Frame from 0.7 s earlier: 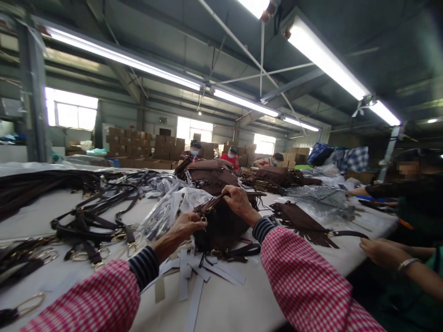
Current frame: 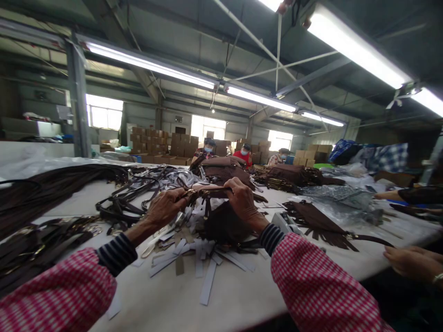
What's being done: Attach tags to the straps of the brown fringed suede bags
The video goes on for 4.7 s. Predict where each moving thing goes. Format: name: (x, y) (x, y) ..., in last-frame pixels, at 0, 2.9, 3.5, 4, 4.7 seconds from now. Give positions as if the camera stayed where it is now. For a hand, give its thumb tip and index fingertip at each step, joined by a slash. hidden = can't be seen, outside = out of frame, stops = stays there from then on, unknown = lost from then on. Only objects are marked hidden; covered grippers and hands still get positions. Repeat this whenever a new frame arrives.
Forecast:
brown fringed suede bag: (209, 193) (215, 248) stops
small white wrapping paper: hidden (258, 241) outside outside outside
left hand: (190, 197)/(186, 203) (227, 284)/(216, 256) outside outside outside
right hand: (227, 189)/(224, 189) (259, 236)/(261, 243) outside outside unknown

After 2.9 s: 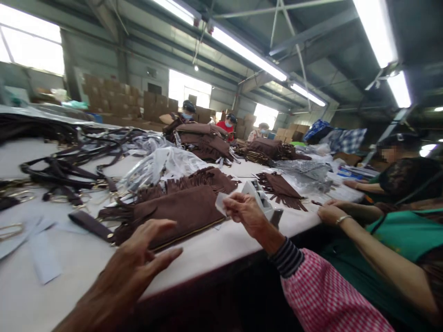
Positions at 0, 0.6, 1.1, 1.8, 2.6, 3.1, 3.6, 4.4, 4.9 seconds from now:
small white wrapping paper: (223, 204) outside outside (33, 324) (59, 318) (68, 308) (79, 303) (118, 278) (123, 275)
left hand: (184, 242)/(178, 218) (122, 325)/(128, 323) outside (38, 319)/outside (32, 329)/outside (44, 321)/outside (60, 314)/outside (107, 278)/(108, 288) (126, 264)/(116, 283)
right hand: (224, 199)/(227, 205) (109, 309)/(116, 315) (123, 291)/(123, 297) unknown

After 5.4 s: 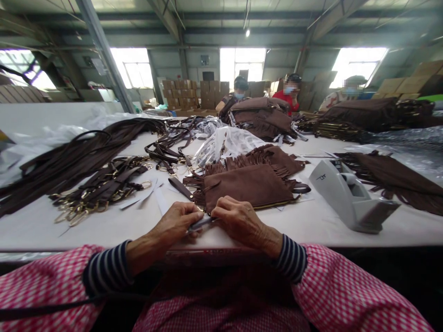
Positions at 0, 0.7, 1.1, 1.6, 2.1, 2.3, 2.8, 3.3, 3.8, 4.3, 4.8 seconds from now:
small white wrapping paper: (201, 223) (205, 219) (209, 218) (205, 219) (204, 220) (201, 218) (201, 215) (201, 220) (201, 219) (203, 217) hidden
left hand: (209, 212)/(202, 222) (210, 213)/(205, 221) (211, 210)/(206, 221) (211, 214)/(203, 222) (212, 214)/(205, 225) (209, 213)/(202, 221) (209, 211)/(201, 218) (206, 212)/(201, 217) (207, 209)/(199, 217) (203, 212)/(204, 219) (197, 217)/(205, 222)
right hand: (217, 218)/(216, 219) (217, 220)/(214, 218) (219, 225)/(214, 215) (211, 222)/(213, 221) (211, 224)/(212, 219) (210, 216)/(213, 218) (209, 218)/(210, 219) (206, 220)/(205, 220) (208, 221)/(203, 219) (211, 220)/(206, 218) (212, 218)/(208, 217)

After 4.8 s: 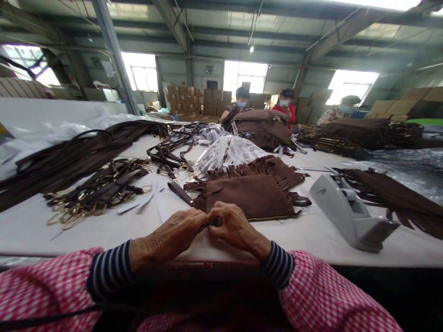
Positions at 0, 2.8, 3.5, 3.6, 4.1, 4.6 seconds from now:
left hand: (199, 226)/(206, 232) (208, 231)/(196, 244) (205, 232)/(202, 241) (205, 232)/(202, 242) (204, 229)/(199, 241) (206, 232)/(201, 240)
right hand: (213, 228)/(209, 227) (364, 250)/(376, 265) (204, 227)/(211, 236) (203, 227)/(210, 236) (206, 235)/(208, 240) (204, 231)/(206, 237)

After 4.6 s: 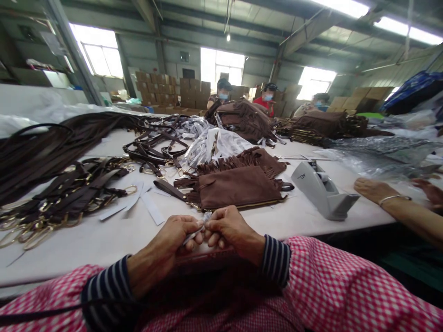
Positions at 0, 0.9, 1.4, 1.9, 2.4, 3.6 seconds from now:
small white wrapping paper: (201, 228) (199, 216) (195, 215) (196, 217) (194, 218) (194, 222)
left hand: (207, 225)/(202, 234) (198, 219)/(192, 233) (196, 221)/(193, 231) (196, 222)/(191, 234) (198, 218)/(189, 226) (194, 222)/(189, 231)
right hand: (203, 225)/(207, 229) (201, 219)/(193, 192) (194, 213)/(198, 216) (201, 214)/(202, 217) (198, 221)/(201, 228) (195, 225)/(199, 223)

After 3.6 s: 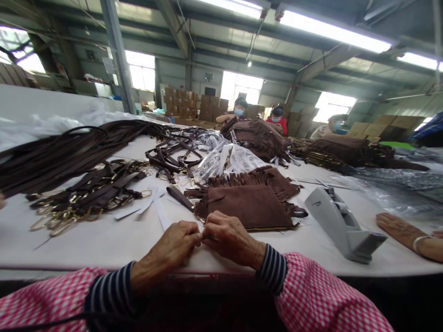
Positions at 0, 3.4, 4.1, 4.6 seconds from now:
brown fringed suede bag: (246, 207) (235, 191) (230, 196) (230, 191)
left hand: (202, 237)/(195, 245) (237, 184)/(233, 193) (246, 189)/(243, 195) (261, 211)/(257, 198)
right hand: (202, 240)/(206, 239) (304, 211)/(296, 204) (293, 196)/(286, 191) (326, 245)/(324, 240)

